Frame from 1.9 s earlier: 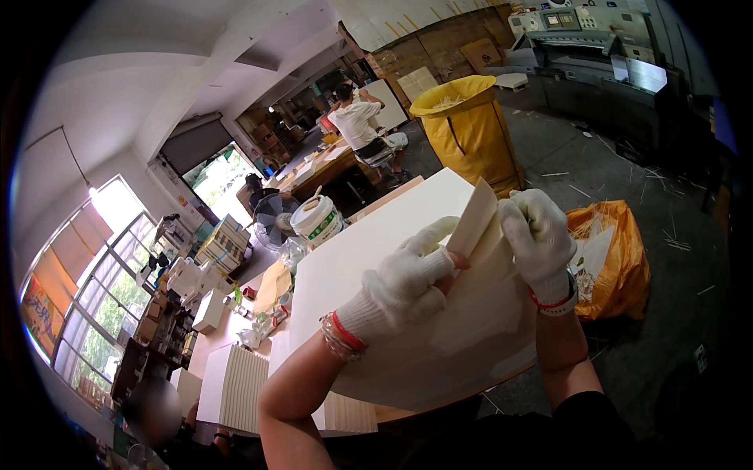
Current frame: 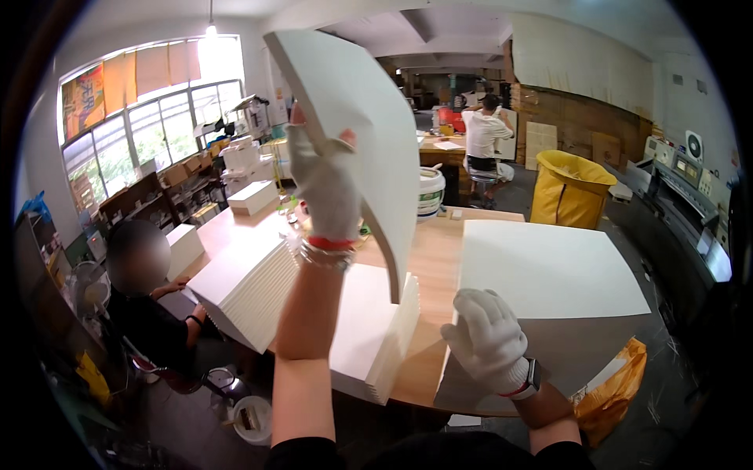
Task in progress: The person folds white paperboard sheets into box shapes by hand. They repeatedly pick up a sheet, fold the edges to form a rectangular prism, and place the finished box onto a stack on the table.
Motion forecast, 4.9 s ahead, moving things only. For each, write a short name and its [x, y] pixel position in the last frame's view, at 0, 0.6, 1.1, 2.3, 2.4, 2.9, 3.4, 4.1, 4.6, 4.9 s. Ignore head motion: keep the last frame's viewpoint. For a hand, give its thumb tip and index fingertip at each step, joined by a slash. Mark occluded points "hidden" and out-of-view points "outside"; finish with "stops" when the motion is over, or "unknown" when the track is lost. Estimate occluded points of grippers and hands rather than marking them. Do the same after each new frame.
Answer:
bundle of white paperboard sheets: [362, 147] [341, 268] [333, 314] [333, 300] [493, 279] stops
bundle of white paperboard sheets: [544, 268] [544, 268] [544, 268] [544, 268] [544, 268] [544, 268] [544, 268] [553, 248] stops
left hand: [350, 127]/[314, 97] [406, 288]/[399, 251] [286, 354]/[291, 343] [286, 333]/[281, 324] [302, 323]/[293, 310] [381, 370]/[377, 340] [509, 333]/[538, 304] [591, 304]/[586, 297] [590, 311]/[603, 287] [582, 314]/[600, 292]
right hand: [450, 330]/[461, 299] [383, 337]/[386, 318] [374, 385]/[386, 356] [406, 401]/[405, 382] [431, 398]/[432, 375] [565, 372]/[567, 364] [636, 319]/[640, 305] [632, 278]/[640, 263] [639, 272]/[643, 269] [641, 272]/[642, 269]

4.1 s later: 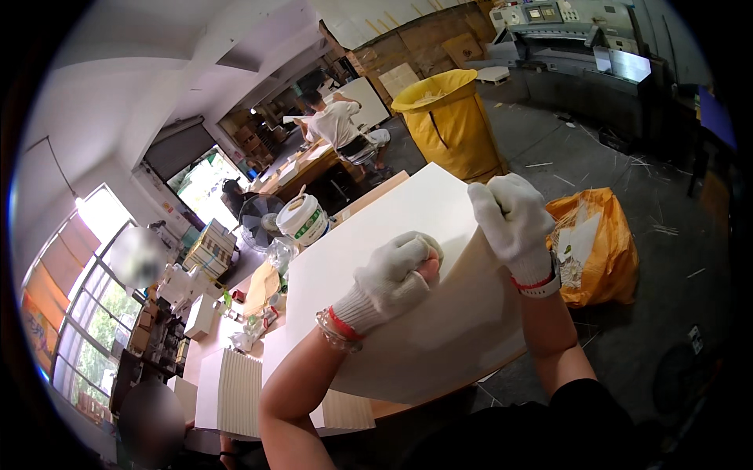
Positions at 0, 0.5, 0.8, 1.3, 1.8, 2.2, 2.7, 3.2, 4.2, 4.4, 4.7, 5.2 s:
left hand: [438, 277]/[425, 274] [441, 284]/[439, 250] [437, 289]/[439, 257] [445, 291]/[445, 255] [438, 285]/[453, 249] [436, 288]/[450, 248] [435, 279]/[451, 255] [443, 281]/[455, 240] [443, 287]/[454, 253] [441, 285]/[448, 252] [440, 284]/[455, 250] [433, 282]/[456, 249]
right hand: [476, 211]/[472, 191] [480, 199]/[483, 192] [480, 199]/[481, 194] [478, 196]/[484, 201] [478, 201]/[482, 192] [475, 196]/[486, 208] [475, 197]/[489, 208] [478, 196]/[486, 206] [482, 196]/[486, 201] [482, 199]/[486, 202] [477, 197]/[491, 212] [477, 199]/[489, 211]

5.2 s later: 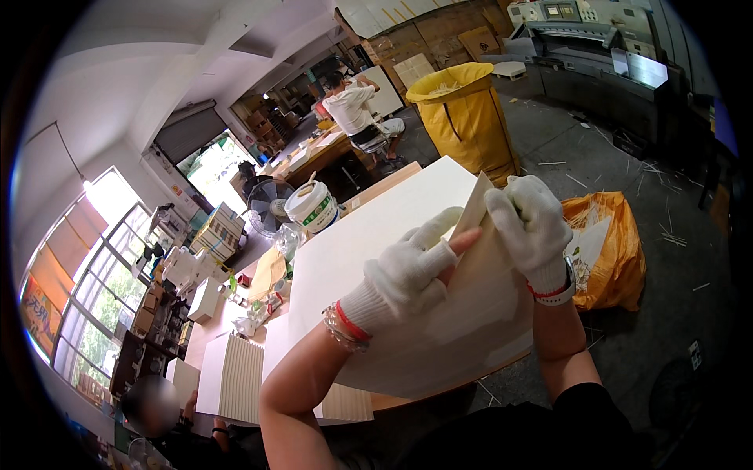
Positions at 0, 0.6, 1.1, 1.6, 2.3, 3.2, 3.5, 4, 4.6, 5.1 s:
bundle of white paperboard sheets: [380, 230] [381, 228] [379, 229] [381, 228] [382, 227] [382, 227] [383, 226] [384, 227] [367, 249] [365, 271]
left hand: [444, 278]/[470, 246] [444, 280]/[464, 254] [450, 282]/[461, 253] [449, 280]/[452, 259] [443, 277]/[465, 247] [446, 282]/[461, 258] [445, 276]/[443, 266] [454, 291]/[458, 261] [459, 270]/[467, 210] [403, 209]/[405, 175]
right hand: [494, 194]/[506, 208] [497, 193]/[510, 209] [500, 196]/[501, 201] [504, 195]/[510, 207] [504, 198]/[504, 199] [502, 197]/[510, 204] [503, 199]/[507, 203] [505, 200]/[505, 196] [474, 273]/[470, 262] [397, 329]/[388, 308]

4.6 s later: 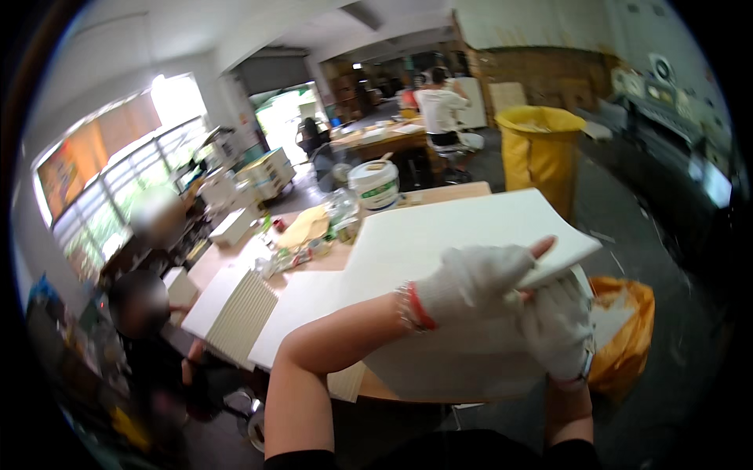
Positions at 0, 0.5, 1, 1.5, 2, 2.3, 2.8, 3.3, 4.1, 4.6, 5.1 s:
bundle of white paperboard sheets: [453, 241] [449, 256] [300, 172] [302, 214] [317, 311] [319, 317] [310, 321] [308, 325] [311, 322] [314, 322] [302, 298]
left hand: [522, 292]/[552, 242] [502, 219]/[510, 191] [230, 170]/[208, 152] [308, 272]/[288, 269] [318, 330]/[313, 317] [277, 354]/[274, 343] [271, 360]/[269, 350] [269, 359]/[268, 353] [261, 359]/[264, 355] [258, 358]/[263, 353] [253, 330]/[249, 309]
right hand: [534, 299]/[535, 288] [451, 324]/[453, 302] [356, 330]/[355, 318] [364, 336]/[356, 319] [342, 333]/[342, 325] [336, 363]/[346, 347] [330, 381]/[336, 368] [332, 382]/[335, 364] [331, 388]/[333, 364] [330, 393]/[330, 371] [407, 415]/[401, 397]

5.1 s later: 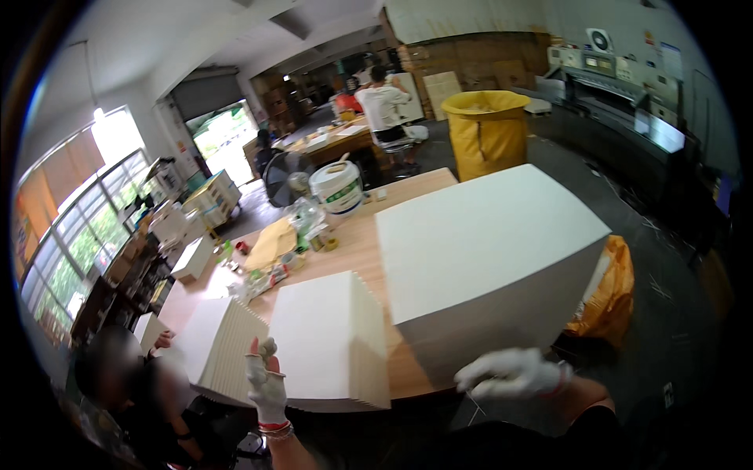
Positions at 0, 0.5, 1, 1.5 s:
bundle of white paperboard sheets: [482, 237] [482, 237] [474, 208] [475, 206]
left hand: [266, 362]/[253, 340] [522, 258]/[529, 239] [532, 254]/[534, 251] [545, 268]/[526, 248]
right hand: [481, 394]/[465, 379] [592, 223]/[594, 225] [560, 196]/[571, 197] [584, 191]/[589, 214]

